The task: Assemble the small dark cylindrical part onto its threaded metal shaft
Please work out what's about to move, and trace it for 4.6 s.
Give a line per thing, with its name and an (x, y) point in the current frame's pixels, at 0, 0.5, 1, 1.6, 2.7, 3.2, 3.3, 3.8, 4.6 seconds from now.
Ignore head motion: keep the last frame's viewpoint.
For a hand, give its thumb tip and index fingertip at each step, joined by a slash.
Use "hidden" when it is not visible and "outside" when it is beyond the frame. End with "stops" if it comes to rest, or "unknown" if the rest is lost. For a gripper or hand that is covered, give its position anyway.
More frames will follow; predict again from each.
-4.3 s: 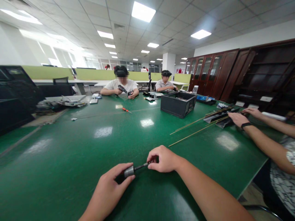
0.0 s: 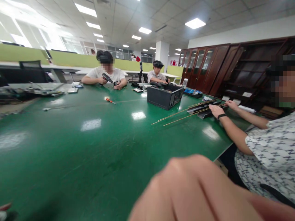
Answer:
small dark ribbed cylindrical part: hidden (118, 155) (125, 159) (125, 159) (126, 158) (126, 158) (126, 158) (127, 157) (128, 155)

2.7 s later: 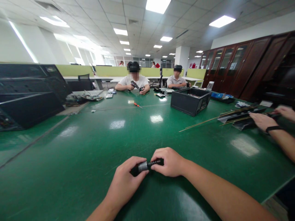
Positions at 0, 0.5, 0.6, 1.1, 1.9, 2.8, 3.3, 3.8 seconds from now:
black and silver body with threaded metal shaft: (143, 166) (142, 166) (142, 166) (142, 166) (140, 165) (138, 164) stops
small dark ribbed cylindrical part: (157, 162) (157, 162) (157, 161) (157, 161) (158, 159) (160, 157) stops
left hand: (145, 169)/(146, 162) (145, 169)/(146, 162) (145, 170)/(146, 162) (145, 169)/(146, 162) (143, 169)/(144, 161) (141, 167)/(142, 160) stops
right hand: (152, 168)/(151, 165) (152, 168)/(151, 164) (152, 168)/(151, 165) (153, 168)/(152, 164) (154, 166)/(153, 162) (154, 164)/(153, 161) (155, 162)/(154, 159) (156, 161)/(155, 159)

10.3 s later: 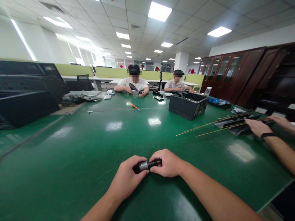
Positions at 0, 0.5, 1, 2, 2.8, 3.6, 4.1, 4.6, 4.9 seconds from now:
small dark ribbed cylindrical part: (155, 163) (155, 163) (155, 162) (156, 162) (156, 162) (157, 161) (158, 160) (158, 159) (159, 158)
left hand: (146, 170)/(148, 164) (146, 170)/(148, 164) (145, 170)/(148, 164) (145, 169)/(148, 163) (145, 169)/(148, 163) (145, 169)/(147, 162) (144, 168)/(146, 161) (143, 168)/(145, 160) (143, 167)/(145, 159)
right hand: (152, 171)/(149, 166) (151, 170)/(149, 166) (151, 170)/(149, 166) (151, 169)/(150, 165) (150, 168)/(150, 165) (151, 167)/(151, 165) (152, 166)/(152, 164) (153, 165)/(153, 163) (154, 164)/(153, 162)

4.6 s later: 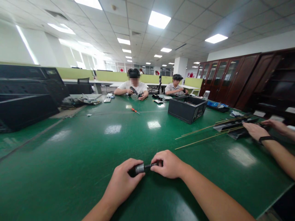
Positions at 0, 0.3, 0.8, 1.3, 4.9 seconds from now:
black and silver body with threaded metal shaft: (140, 168) (139, 168) (138, 167) (137, 166) (99, 179)
small dark ribbed cylindrical part: (157, 163) (158, 162) (159, 161) (160, 158) hidden
left hand: (141, 172)/(144, 165) (141, 172)/(143, 164) (140, 171)/(142, 163) (140, 170)/(141, 163) (113, 179)/(111, 169)
right hand: (152, 170)/(152, 167) (152, 169)/(152, 166) (153, 168)/(152, 165) (155, 164)/(155, 162) (158, 156)/(155, 152)

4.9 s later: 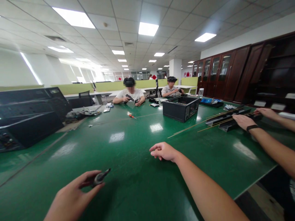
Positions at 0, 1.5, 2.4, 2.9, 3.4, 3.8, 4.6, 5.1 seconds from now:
black and silver body with threaded metal shaft: (100, 178) (134, 170) (133, 169) (132, 168) stops
small dark ribbed cylindrical part: hidden (146, 165) (148, 163) (148, 162) (149, 161) (150, 160) stops
left hand: (111, 177)/(110, 169) (136, 172)/(138, 166) (135, 172)/(137, 165) (135, 171)/(137, 164) stops
right hand: (151, 155)/(149, 152) (142, 171)/(141, 167) (143, 169)/(142, 166) (144, 167)/(143, 165) (145, 167)/(144, 165) (145, 165)/(144, 164) stops

